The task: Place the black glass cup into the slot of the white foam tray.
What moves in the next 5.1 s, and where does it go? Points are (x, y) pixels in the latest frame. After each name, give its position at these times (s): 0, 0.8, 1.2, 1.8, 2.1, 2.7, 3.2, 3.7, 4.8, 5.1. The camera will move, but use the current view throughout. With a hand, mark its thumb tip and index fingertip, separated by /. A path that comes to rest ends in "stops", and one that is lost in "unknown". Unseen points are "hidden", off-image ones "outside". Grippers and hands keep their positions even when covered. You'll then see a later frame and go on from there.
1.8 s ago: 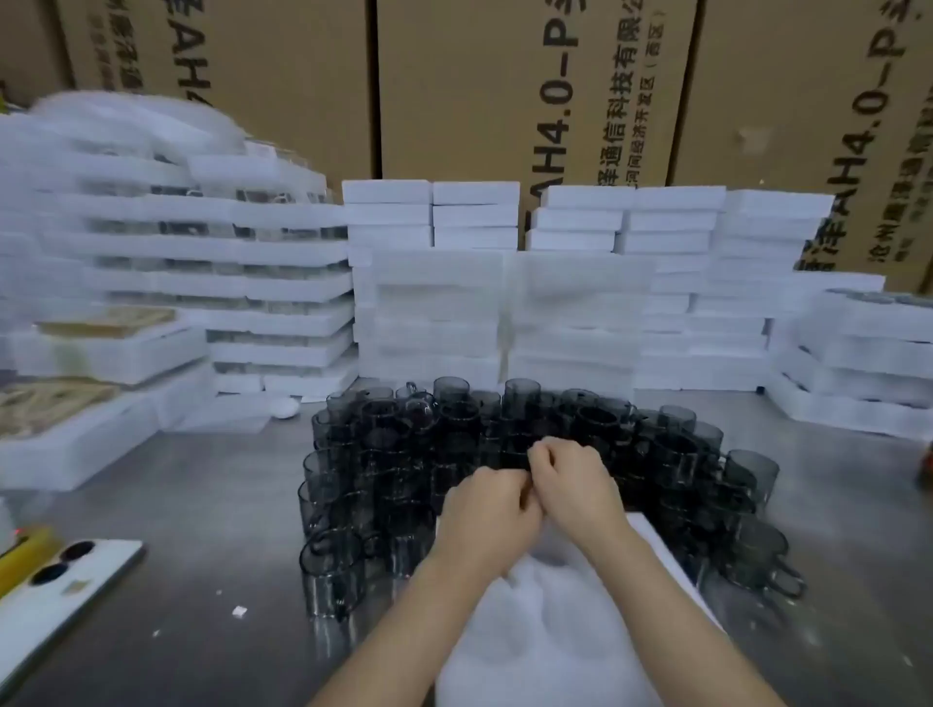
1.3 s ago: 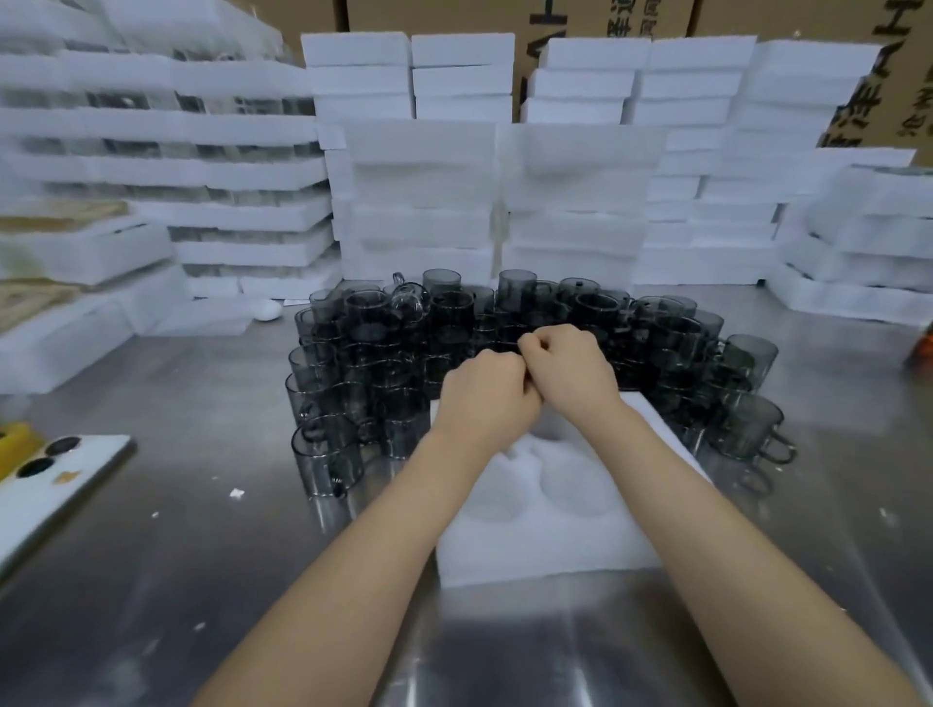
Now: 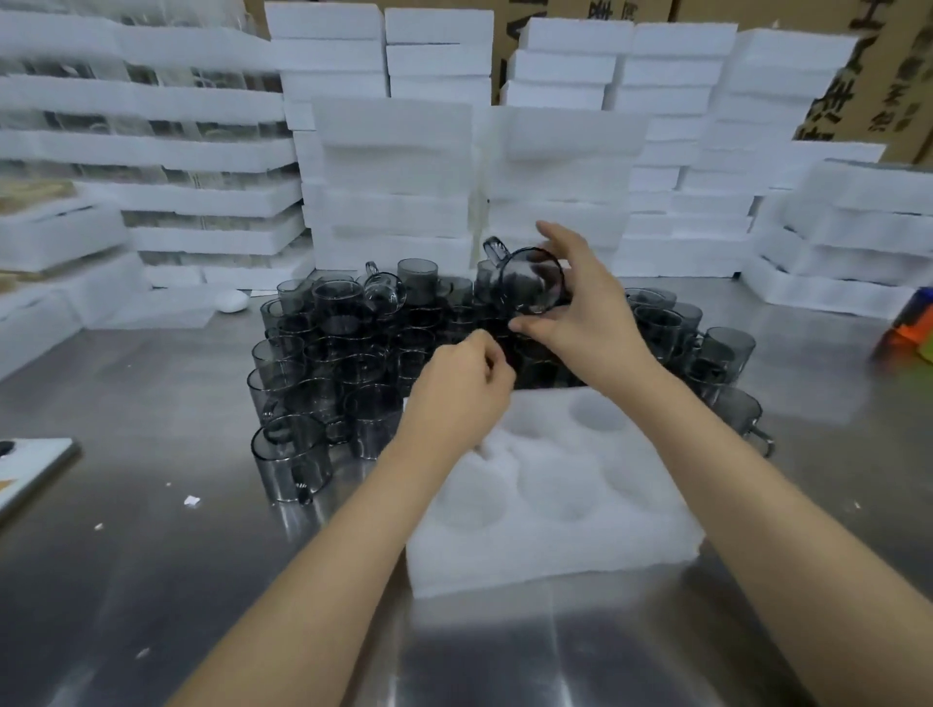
black glass cup: (528, 281) (540, 329) (541, 318) (500, 364) (516, 358) (539, 403) (529, 423) (537, 420) stops
black glass cup: (656, 331) (656, 331) (656, 331) (656, 331) (656, 331) (656, 331) (656, 331) (642, 333) (537, 345) (542, 344)
left hand: (501, 356)/(504, 365) (519, 351)/(539, 322) (504, 322)/(513, 304) (479, 335)/(470, 330) (513, 365)/(498, 362) (533, 475)/(517, 366) (515, 430)/(517, 357) (516, 423)/(516, 411) (537, 402)/(515, 305) (539, 398)/(521, 303)
right hand: (510, 325)/(531, 235) (510, 368)/(529, 295) (509, 362)/(523, 291) (524, 380)/(518, 309) (539, 358)/(521, 334) (557, 417)/(514, 347) (534, 436)/(503, 381) (623, 324)/(607, 317) (533, 381)/(542, 307) (521, 388)/(543, 313)

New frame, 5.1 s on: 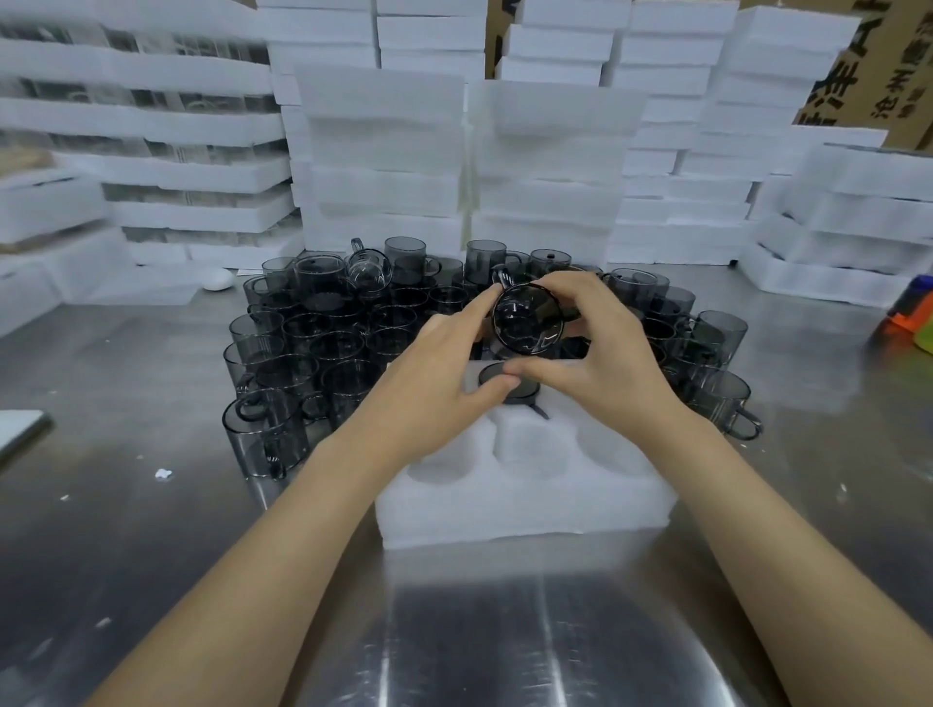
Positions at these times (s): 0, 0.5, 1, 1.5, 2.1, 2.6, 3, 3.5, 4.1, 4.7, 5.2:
black glass cup: (526, 319) (516, 337) (539, 359) (513, 347) (514, 321) (507, 331) (571, 291) (506, 330) (483, 356) (543, 313) (445, 352)
left hand: (521, 374)/(504, 275) (506, 373)/(508, 301) (515, 380)/(541, 307) (500, 371)/(510, 304) (494, 358)/(501, 291) (493, 363)/(495, 289) (482, 347)/(496, 273) (495, 342)/(501, 282) (468, 353)/(489, 354) (350, 287)/(340, 283) (433, 314)/(448, 308)
right hand: (502, 362)/(526, 284) (491, 395)/(519, 304) (535, 337)/(547, 332) (583, 326)/(556, 298) (589, 288)/(579, 273) (511, 365)/(503, 290) (567, 323)/(589, 278) (516, 359)/(501, 281) (498, 369)/(459, 319) (506, 337)/(562, 288) (481, 380)/(469, 322)

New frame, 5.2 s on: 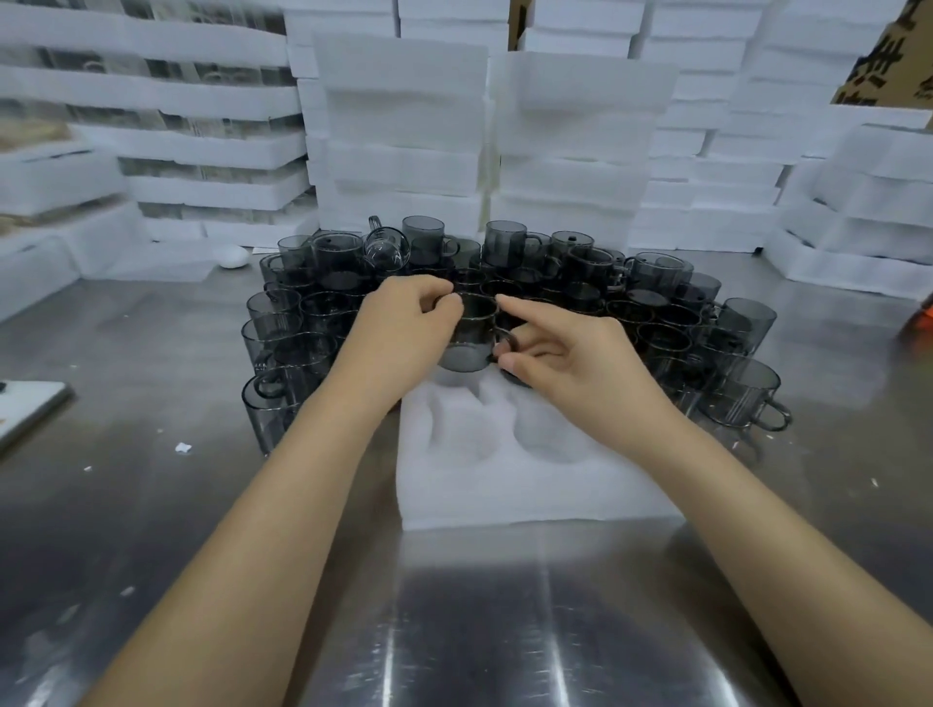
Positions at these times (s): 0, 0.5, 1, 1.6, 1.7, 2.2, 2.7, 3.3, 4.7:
black glass cup: (468, 332) (459, 358) (463, 353) (468, 361) (466, 363) (471, 368) (467, 375) stops
black glass cup: (663, 351) (663, 351) (663, 351) (663, 351) (663, 351) (663, 351) (672, 359) (673, 348) (571, 288)
left hand: (455, 293)/(471, 288) (428, 304)/(439, 331) (417, 308)/(446, 293) (421, 315)/(445, 293) (430, 323)/(449, 305) (450, 344)/(438, 335) (467, 342)/(481, 336) (471, 348)/(478, 349) (553, 348)/(542, 272)
right hand: (504, 363)/(493, 303) (486, 386)/(468, 339) (489, 376)/(466, 329) (490, 376)/(465, 332) (487, 386)/(470, 346) (487, 386)/(467, 382) (661, 343)/(660, 349) (675, 312)/(671, 323) (548, 315)/(572, 252)

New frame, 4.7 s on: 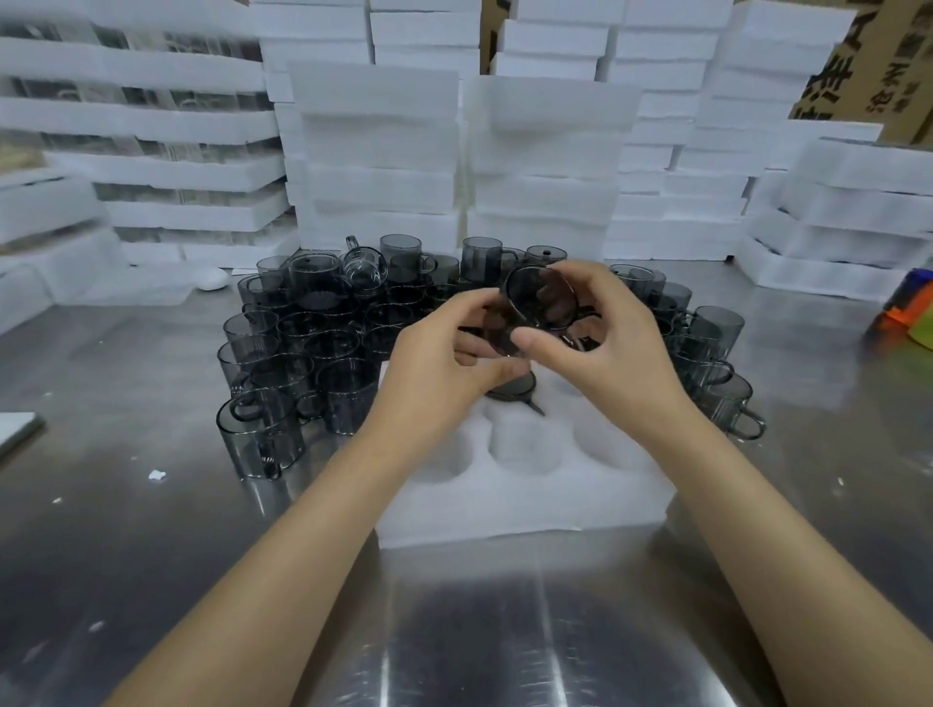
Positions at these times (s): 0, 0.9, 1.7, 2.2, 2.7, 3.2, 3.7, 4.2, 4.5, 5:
black glass cup: (535, 305) (573, 378) (571, 378) (562, 381) (552, 365) stops
black glass cup: (347, 395) (347, 395) (352, 408) (360, 318) (416, 305) (510, 338) (515, 339) (481, 359) (465, 369) (490, 331)
left hand: (523, 362)/(510, 289) (452, 337)/(485, 324) (360, 406)/(368, 422) (340, 316)/(355, 312) (395, 306)/(416, 296) (468, 348)/(503, 343) (501, 370)/(484, 265) (502, 365)/(510, 317) (469, 369)/(484, 352) (386, 345)/(427, 305)
right hand: (515, 331)/(537, 269) (545, 346)/(538, 299) (534, 388)/(529, 334) (504, 429)/(516, 351) (494, 409)/(506, 337) (497, 379)/(513, 270) (503, 370)/(512, 286) (488, 375)/(476, 305) (487, 384)/(447, 322) (503, 358)/(495, 281)

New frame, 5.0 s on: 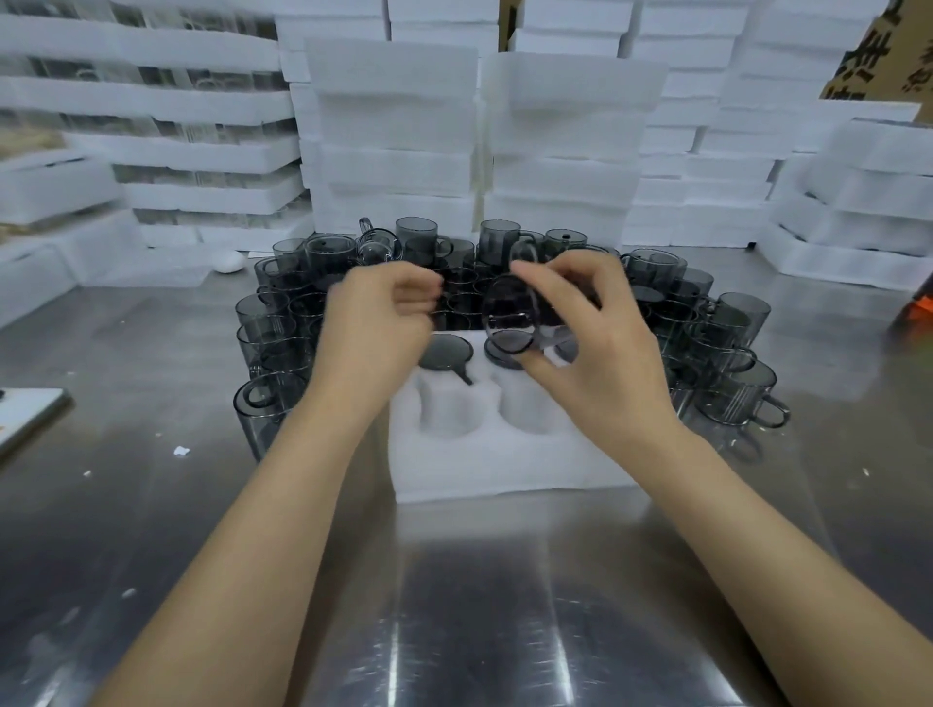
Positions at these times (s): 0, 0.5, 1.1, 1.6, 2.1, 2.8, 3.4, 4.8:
black glass cup: (513, 312) (540, 302) (542, 304) (548, 307) (568, 307) (460, 307) (443, 390) (413, 415)
black glass cup: (265, 415) (265, 415) (265, 415) (265, 415) (265, 415) (265, 415) (265, 415) (338, 402)
left hand: (406, 326)/(447, 286) (505, 279)/(494, 270) (545, 341)/(569, 329) (555, 357)/(520, 335) (501, 270)/(520, 259) (492, 278)/(448, 296) (393, 246)/(371, 313) (357, 359)/(371, 345)
right hand: (523, 341)/(518, 262) (513, 345)/(542, 252) (505, 344)/(534, 261) (519, 340)/(548, 260) (516, 348)/(553, 265) (583, 297)/(595, 248) (470, 411)/(455, 357) (398, 499)/(376, 377)

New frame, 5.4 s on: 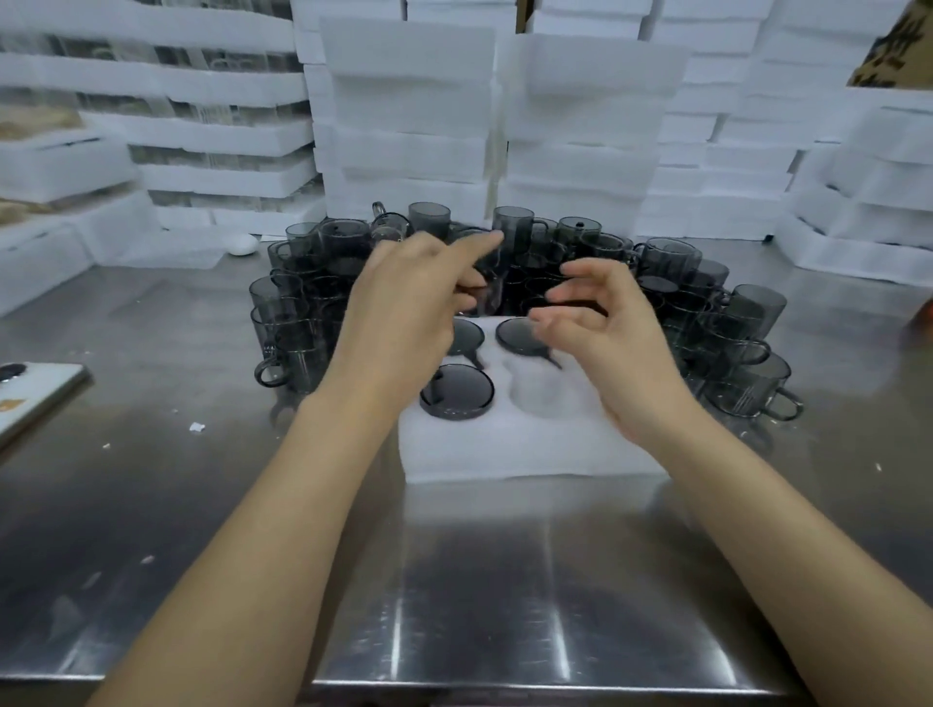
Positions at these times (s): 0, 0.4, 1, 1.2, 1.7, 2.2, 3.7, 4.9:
black glass cup: (469, 267) (571, 291) (503, 334) (497, 339) (556, 294) (557, 302) (545, 377) (542, 392)
left hand: (438, 292)/(496, 226) (532, 319)/(514, 189) (499, 327)/(507, 233) (482, 332)/(506, 243) (452, 283)/(471, 237) (448, 267)/(472, 278) (415, 298)/(433, 282) (427, 320)/(431, 299)
right hand: (537, 321)/(554, 269) (518, 334)/(565, 242) (517, 363)/(504, 269) (508, 367)/(491, 284) (530, 338)/(563, 259) (524, 348)/(555, 263) (505, 400)/(492, 345) (648, 356)/(659, 379)

